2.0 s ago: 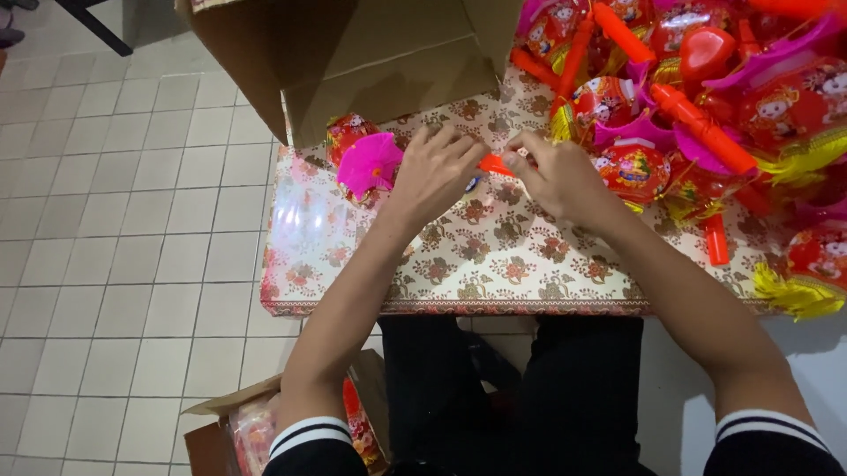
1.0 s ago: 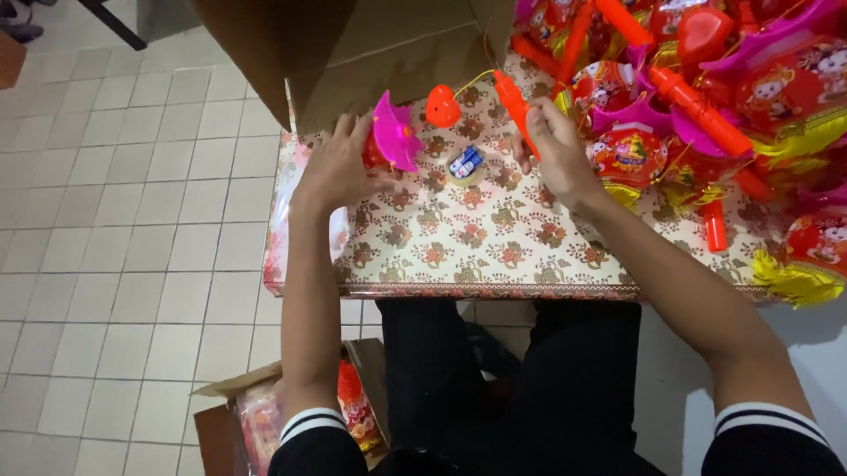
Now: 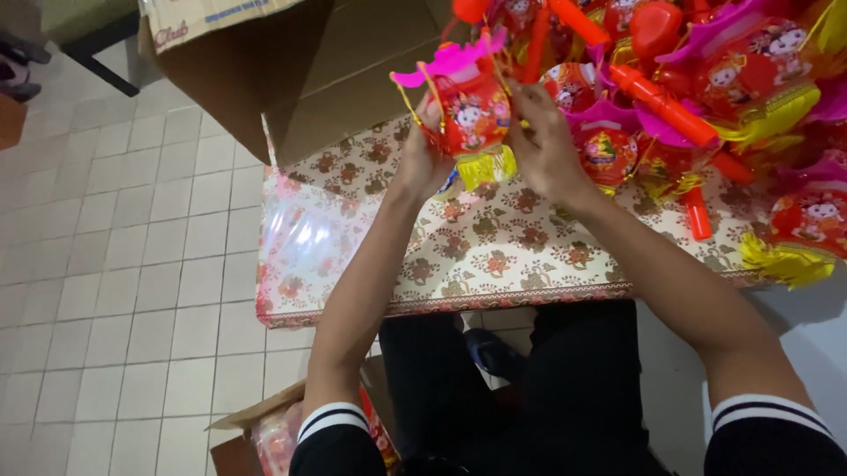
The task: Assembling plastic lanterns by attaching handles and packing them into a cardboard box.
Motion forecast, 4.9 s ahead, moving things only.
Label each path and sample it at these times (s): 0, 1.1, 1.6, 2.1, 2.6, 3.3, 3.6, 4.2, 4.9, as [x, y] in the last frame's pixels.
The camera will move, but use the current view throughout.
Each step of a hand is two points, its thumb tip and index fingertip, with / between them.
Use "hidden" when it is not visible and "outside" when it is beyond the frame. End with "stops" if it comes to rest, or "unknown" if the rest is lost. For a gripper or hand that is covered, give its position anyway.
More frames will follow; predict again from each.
red plastic lantern with pink top, yellow tassel and handle: [468, 111] [409, 102] [423, 96] [508, 116] [726, 186] [686, 200] [655, 179] [666, 196] [460, 113]
large open cardboard box: [324, 66] [324, 66] [324, 66] [324, 66] [324, 66] [324, 66] [324, 66] [324, 66] [321, 88]
left hand: [442, 105]/[467, 79] [373, 108]/[417, 81] [390, 103]/[421, 73] [469, 141]/[498, 88] [740, 193]/[688, 123] [669, 203]/[636, 143] [638, 204]/[610, 154] [275, 139]/[180, 131] [268, 149]/[277, 141]
right hand: [508, 117]/[501, 75] [476, 153]/[481, 149] [468, 159]/[484, 157] [567, 140]/[583, 101] [773, 208]/[841, 176] [667, 234]/[735, 187] [629, 218]/[683, 189] [627, 224]/[656, 221] [486, 138]/[496, 90]

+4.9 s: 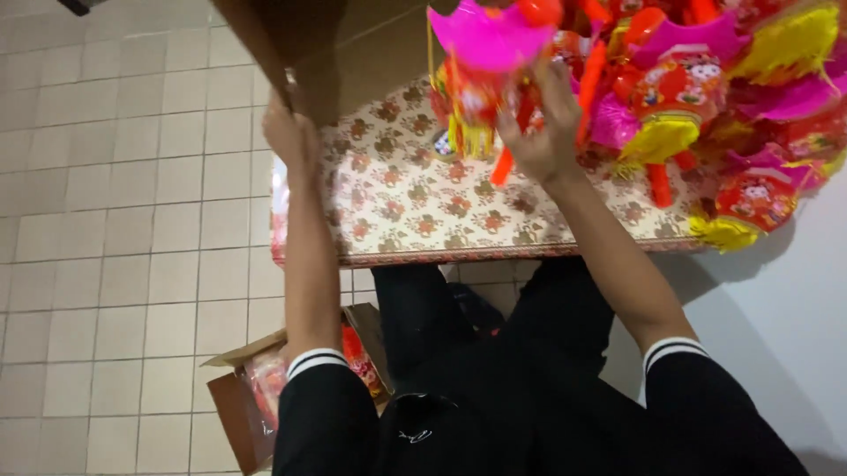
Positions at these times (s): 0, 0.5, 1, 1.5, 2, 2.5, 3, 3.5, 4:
red plastic lantern with pink top, yellow tassel and handle: [487, 77] [345, 37] [300, 19] outside stops
red plastic lantern with pink top, yellow tassel and handle: [679, 87] [679, 87] [679, 87] [679, 87] [679, 87] [720, 104] [735, 106] [732, 107] [741, 114]
large open cardboard box: [364, 40] [360, 8] outside outside [337, 51] [342, 32] [346, 13] [346, 8] [345, 22]
left hand: [288, 93]/[294, 85] [290, 82]/[290, 79] [290, 82]/[280, 67] [293, 82]/[284, 66] [296, 76]/[290, 68] [295, 71]/[293, 67] [296, 72]/[296, 74] stops
right hand: [507, 101]/[524, 59] [348, 32]/[351, 13] [310, 4]/outside [313, 47]/[307, 45] [546, 74]/[557, 50] [662, 96]/[721, 74] [656, 106]/[702, 69] [702, 90]/[736, 71] [721, 90]/[766, 63]

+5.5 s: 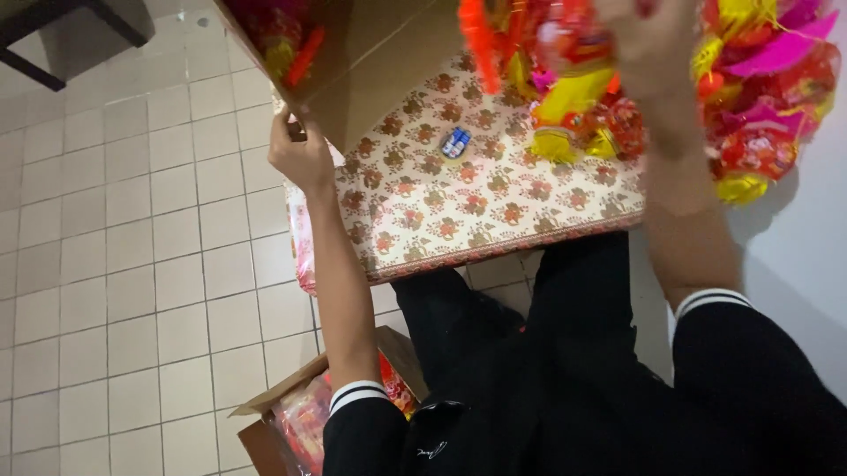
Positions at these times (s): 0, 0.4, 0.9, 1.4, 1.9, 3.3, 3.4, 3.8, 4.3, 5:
red plastic lantern with pink top, yellow tassel and handle: [574, 29] [413, 18] [351, 5] outside stops
red plastic lantern with pink top, yellow tassel and handle: hidden [675, 26] [675, 26] [675, 26] [675, 26] hidden hidden hidden hidden outside
large open cardboard box: [347, 46] [348, 45] [372, 33] [379, 22] [376, 27] [366, 37] [366, 34] [364, 34] [370, 30] [361, 36]
right hand: outside outside outside [354, 13]/outside [383, 54]/[377, 37] unknown

